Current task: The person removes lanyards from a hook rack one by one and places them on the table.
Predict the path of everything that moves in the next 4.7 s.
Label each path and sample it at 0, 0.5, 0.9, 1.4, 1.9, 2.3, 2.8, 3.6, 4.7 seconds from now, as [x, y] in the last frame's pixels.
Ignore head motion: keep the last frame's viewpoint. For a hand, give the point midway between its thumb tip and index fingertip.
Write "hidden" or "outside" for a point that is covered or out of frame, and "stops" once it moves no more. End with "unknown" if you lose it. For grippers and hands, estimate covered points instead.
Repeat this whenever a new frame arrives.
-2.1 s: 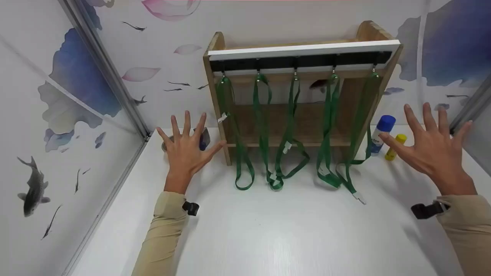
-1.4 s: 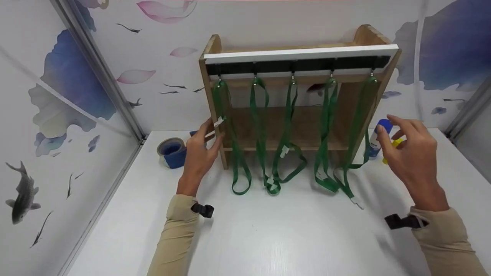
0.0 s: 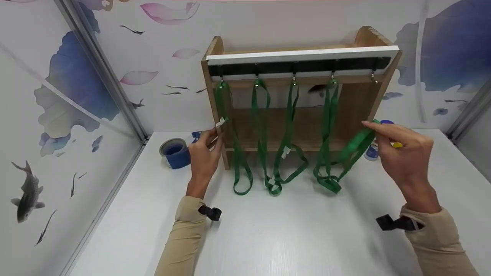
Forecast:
green lanyard: [354, 150] [362, 154] [376, 157] [393, 170] [375, 176] [376, 175] [375, 172] [384, 176] [384, 176]
green lanyard: [326, 139] [326, 139] [326, 139] [326, 139] [326, 139] [326, 139] [326, 139] [325, 137] [327, 160]
right hand: [377, 125] [378, 129] [394, 125] [406, 145] [372, 179] [377, 183] [371, 174] [326, 131] [337, 135]

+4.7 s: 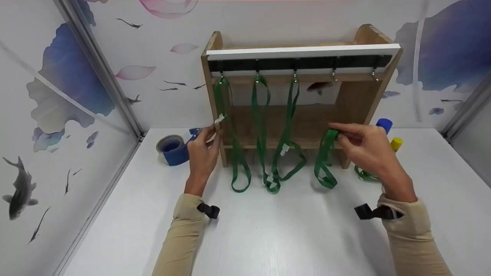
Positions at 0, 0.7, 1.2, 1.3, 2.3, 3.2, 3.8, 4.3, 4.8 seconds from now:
green lanyard: [326, 158] [333, 180] [334, 192] [331, 192] [352, 187] [349, 192] [343, 185] stops
right hand: [337, 133] [334, 155] [327, 170] [326, 171] [347, 183] [340, 178] [335, 157] [297, 134] [292, 126]

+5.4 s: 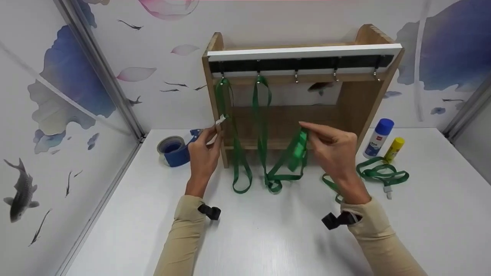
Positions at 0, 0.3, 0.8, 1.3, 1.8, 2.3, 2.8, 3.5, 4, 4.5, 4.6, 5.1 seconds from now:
green lanyard: [294, 157] [295, 157] [299, 152] [309, 181] [301, 180] [298, 183] [316, 191] [296, 196] [295, 199] [295, 193] stops
right hand: [309, 127] [307, 131] [312, 128] [305, 154] [301, 155] [298, 162] [306, 164] [303, 168] [301, 202] [301, 210] [303, 207] [304, 197]

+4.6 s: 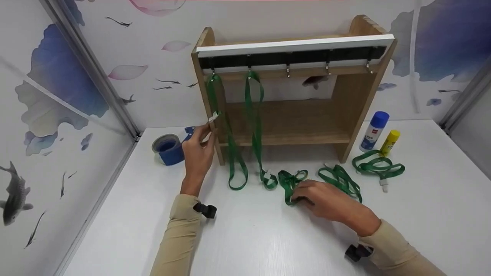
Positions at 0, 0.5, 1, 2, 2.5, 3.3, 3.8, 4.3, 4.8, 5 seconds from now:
green lanyard: [256, 132] [256, 132] [256, 132] [256, 132] [253, 128] [247, 124] [252, 145] [248, 166] [252, 183] [254, 192]
left hand: [219, 129] [219, 129] [219, 129] [258, 123] [258, 128] [244, 112] [252, 112] [252, 119] [269, 155] [271, 179]
right hand: [299, 202] [300, 193] [363, 116] [357, 122] stops

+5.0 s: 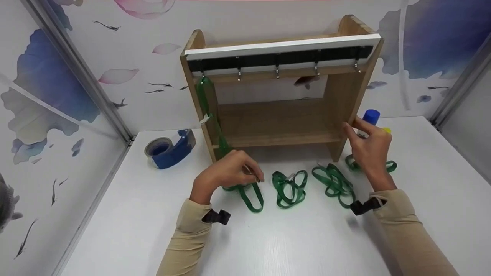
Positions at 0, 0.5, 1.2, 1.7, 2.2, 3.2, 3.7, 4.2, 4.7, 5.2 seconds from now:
green lanyard: [217, 132] [217, 132] [217, 132] [217, 132] [217, 132] [216, 128] [208, 137] [191, 133] [189, 145] [200, 181]
left hand: [265, 180] [261, 206] [259, 187] [222, 130] [217, 122] [212, 115] [199, 109] [177, 102] [177, 114] [208, 157]

